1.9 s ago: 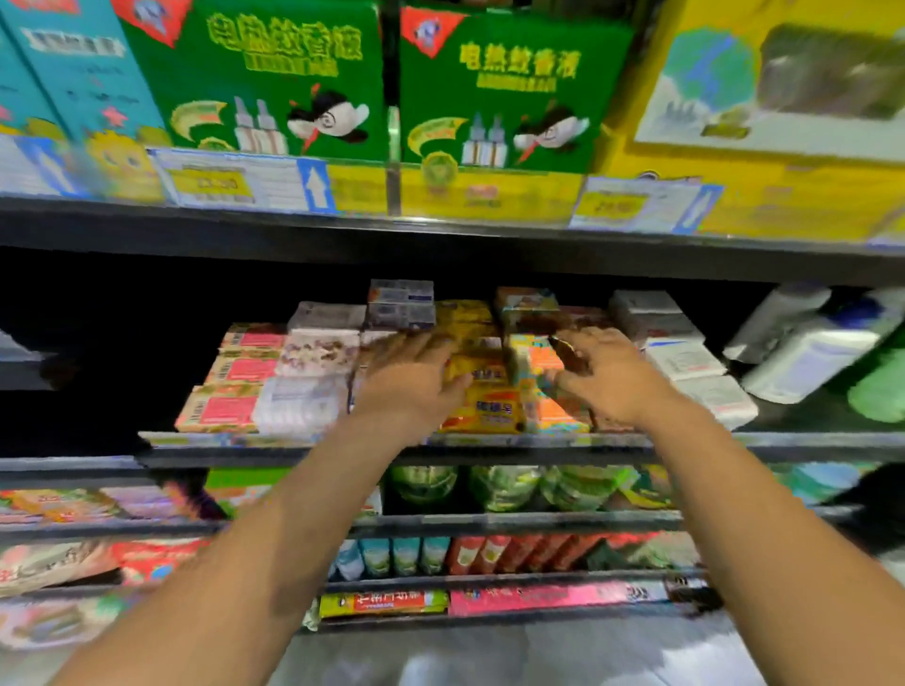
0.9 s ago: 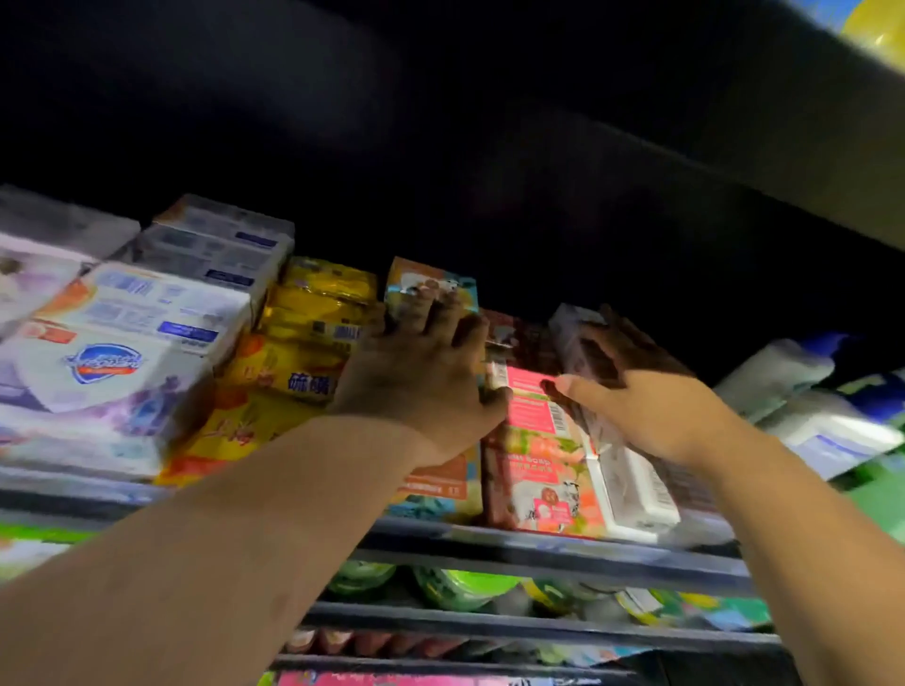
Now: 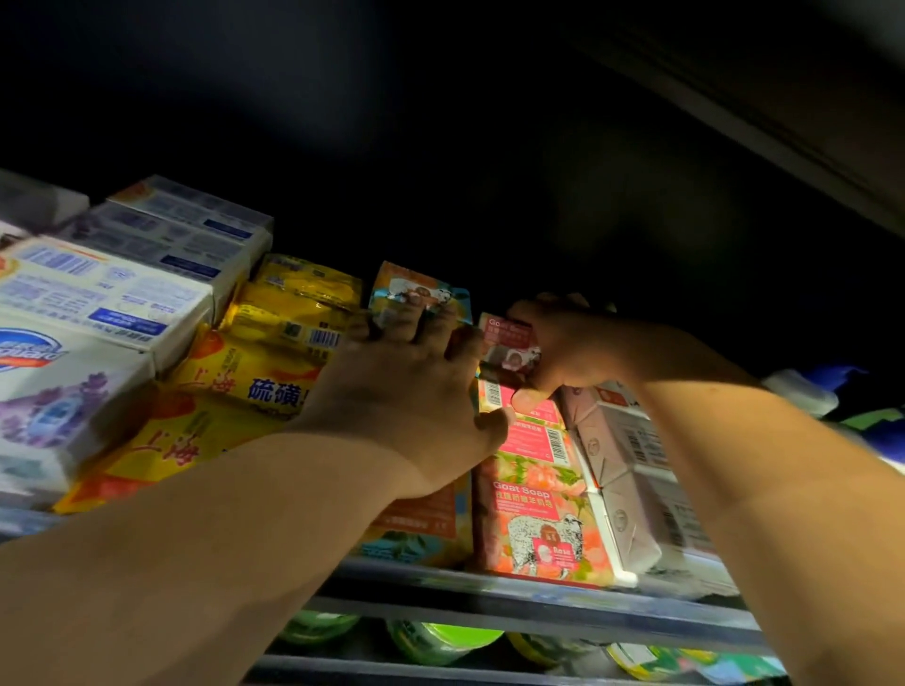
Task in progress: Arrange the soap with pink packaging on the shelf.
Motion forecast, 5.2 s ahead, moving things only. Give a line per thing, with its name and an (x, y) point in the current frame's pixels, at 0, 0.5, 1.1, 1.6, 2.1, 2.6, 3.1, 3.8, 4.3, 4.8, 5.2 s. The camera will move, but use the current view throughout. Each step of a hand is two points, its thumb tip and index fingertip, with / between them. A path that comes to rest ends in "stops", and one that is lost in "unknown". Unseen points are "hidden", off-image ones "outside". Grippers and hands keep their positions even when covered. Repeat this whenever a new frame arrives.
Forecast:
pink floral soap box: (509, 344) (510, 346) (563, 311) (651, 536) hidden hidden hidden hidden hidden hidden hidden
left hand: (514, 401)/(487, 305) (510, 402)/(485, 308) (521, 399)/(486, 313) (466, 500)/(606, 376) unknown
right hand: (524, 398)/(503, 320) (527, 391)/(504, 334) (546, 325)/(558, 275) (631, 560)/(612, 507) unknown

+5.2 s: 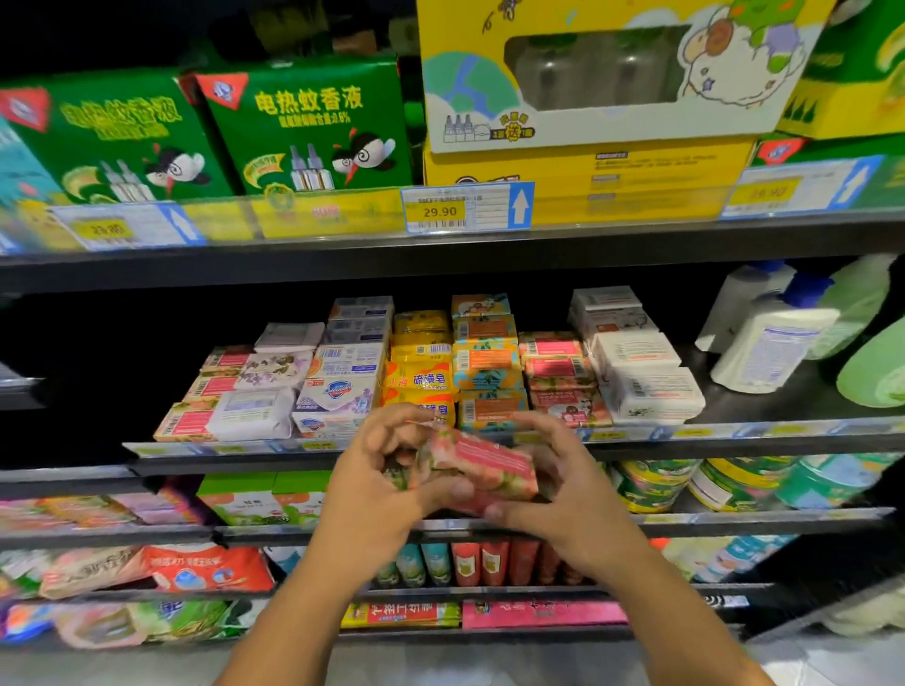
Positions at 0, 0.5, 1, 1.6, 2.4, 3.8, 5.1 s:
pink floral soap box: (477, 470) (369, 467) (241, 499) (134, 422) (196, 353) (238, 340) (239, 338)
left hand: (481, 492)/(434, 416) (374, 520)/(339, 441) (210, 476)/(230, 502) (129, 450)/(125, 384) (194, 370)/(176, 341) (240, 354)/(247, 331) (517, 343)/(496, 303)
right hand: (483, 516)/(504, 420) (378, 478)/(408, 390) (259, 466)/(258, 489) (156, 421)/(154, 384) (227, 367)/(260, 348) (219, 368)/(250, 323) (580, 383)/(580, 350)

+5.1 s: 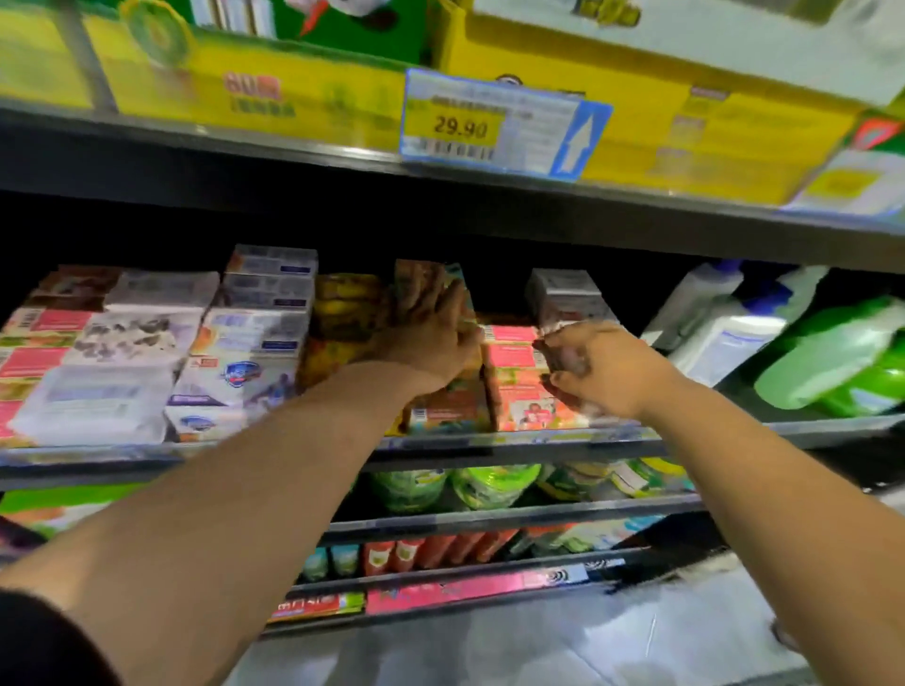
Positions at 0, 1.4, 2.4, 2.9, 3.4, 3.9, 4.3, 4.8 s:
pink floral soap box: (509, 334) (502, 327) (552, 467) (430, 511) (282, 542) outside outside outside
left hand: (480, 326)/(455, 275) (462, 322)/(449, 279) (486, 485)/(540, 395) (429, 523)/(371, 431) (249, 593)/(278, 468) outside/(5, 488) outside outside
right hand: (548, 379)/(546, 340) (519, 362)/(506, 322) (544, 434)/(538, 419) (519, 477)/(436, 448) (347, 471)/(324, 453) (118, 439)/(144, 362) outside outside

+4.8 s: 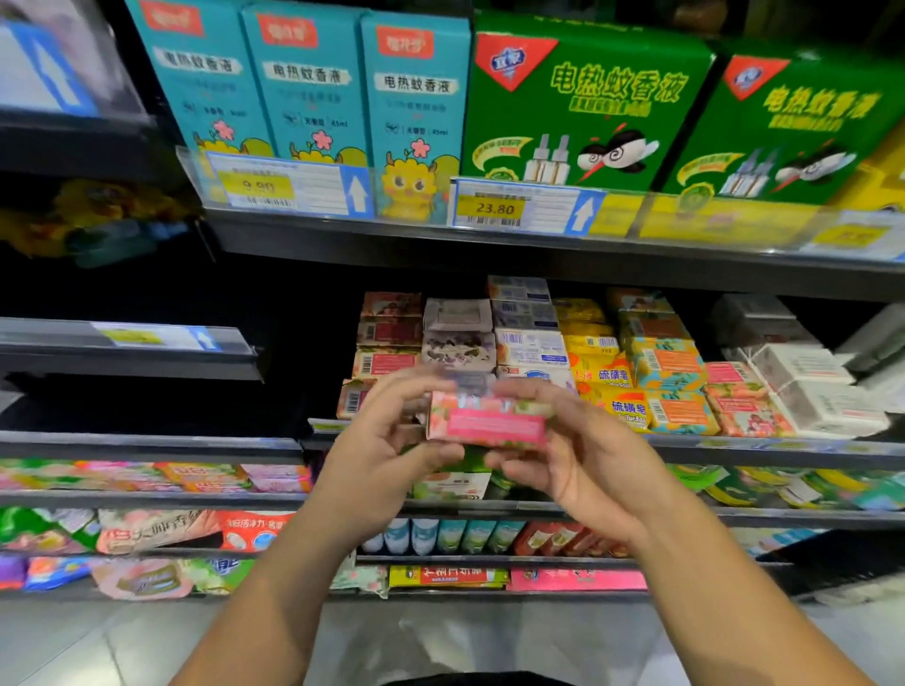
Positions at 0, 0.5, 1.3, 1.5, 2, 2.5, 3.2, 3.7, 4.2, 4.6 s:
pink floral soap box: (488, 416) (440, 424) (418, 412) (419, 434) (431, 428) (416, 400) (377, 332) (394, 313) stops
left hand: (468, 449)/(464, 380) (422, 466)/(425, 390) (409, 447)/(375, 377) (458, 484)/(439, 423) (403, 396)/(403, 417) (409, 409)/(404, 375) (374, 354)/(354, 323) (384, 330)/(391, 293) (447, 380)/(443, 345) (554, 402)/(535, 360)
right hand: (531, 403)/(490, 390) (470, 404)/(457, 390) (442, 454)/(460, 378) (408, 463)/(432, 377) (453, 407)/(459, 425) (447, 371)/(437, 379) (457, 367)/(465, 324) (459, 367)/(461, 323) (464, 355)/(468, 333) (620, 389)/(618, 377)

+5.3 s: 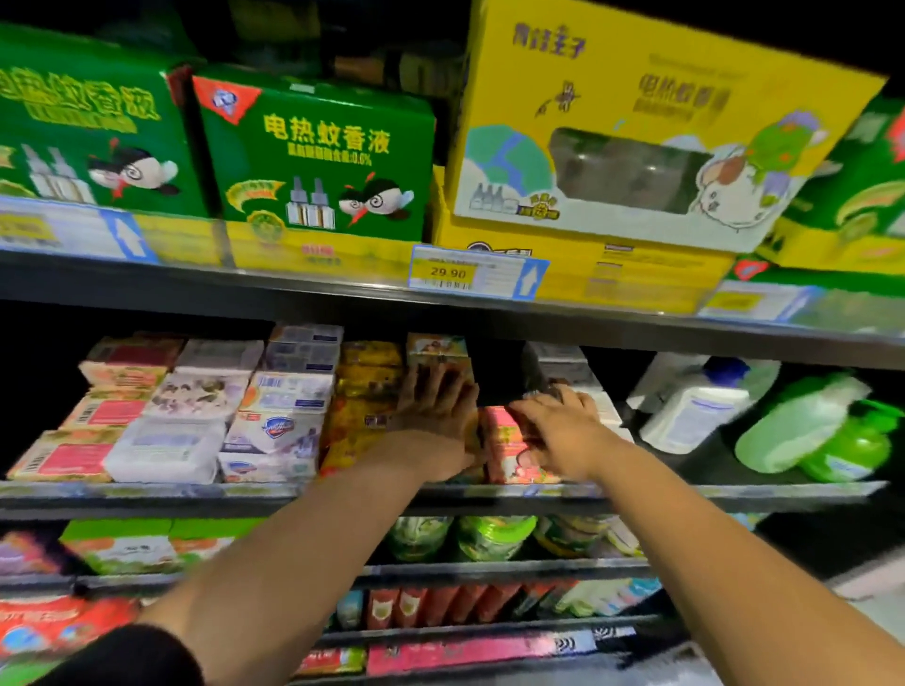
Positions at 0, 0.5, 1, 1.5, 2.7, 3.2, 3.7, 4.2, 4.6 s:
pink floral soap box: (506, 421) (506, 421) (500, 424) (499, 414) (247, 500) (103, 495) outside outside (49, 497)
right hand: (521, 455)/(512, 397) (526, 458)/(495, 388) (525, 462)/(499, 417) (499, 445)/(511, 404) (275, 484)/(300, 464) (95, 523)/(169, 468) (22, 531)/(92, 480) (38, 497)/(79, 478) (122, 465)/(128, 430)

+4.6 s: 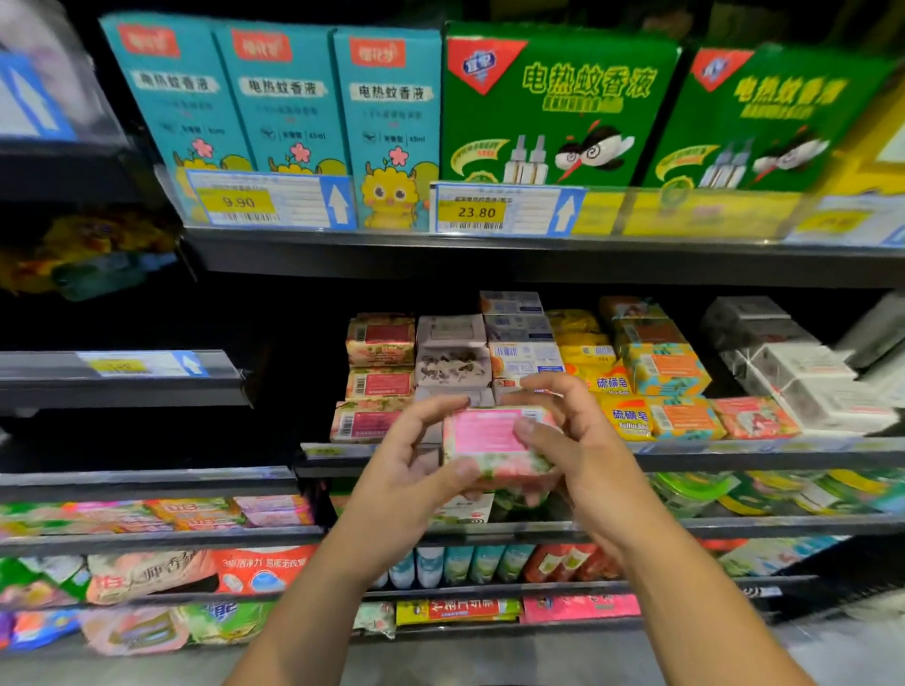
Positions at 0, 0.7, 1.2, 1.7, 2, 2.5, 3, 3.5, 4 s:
pink floral soap box: (499, 446) (513, 406) (502, 423) (441, 440) (437, 452) (462, 429) (388, 362) (382, 371) (369, 369)
left hand: (481, 471)/(469, 406) (524, 417)/(491, 361) (505, 468)/(465, 386) (404, 412)/(385, 395) (398, 411)/(396, 416) (473, 455)/(454, 378) (384, 389)/(368, 337) (375, 388)/(385, 364) (477, 374)/(484, 368)
right hand: (513, 421)/(516, 390) (515, 459)/(521, 397) (504, 448)/(528, 347) (461, 440)/(465, 410) (470, 404)/(468, 430) (476, 437)/(469, 399) (468, 389)/(474, 345) (471, 390)/(473, 342) (526, 386)/(513, 377)

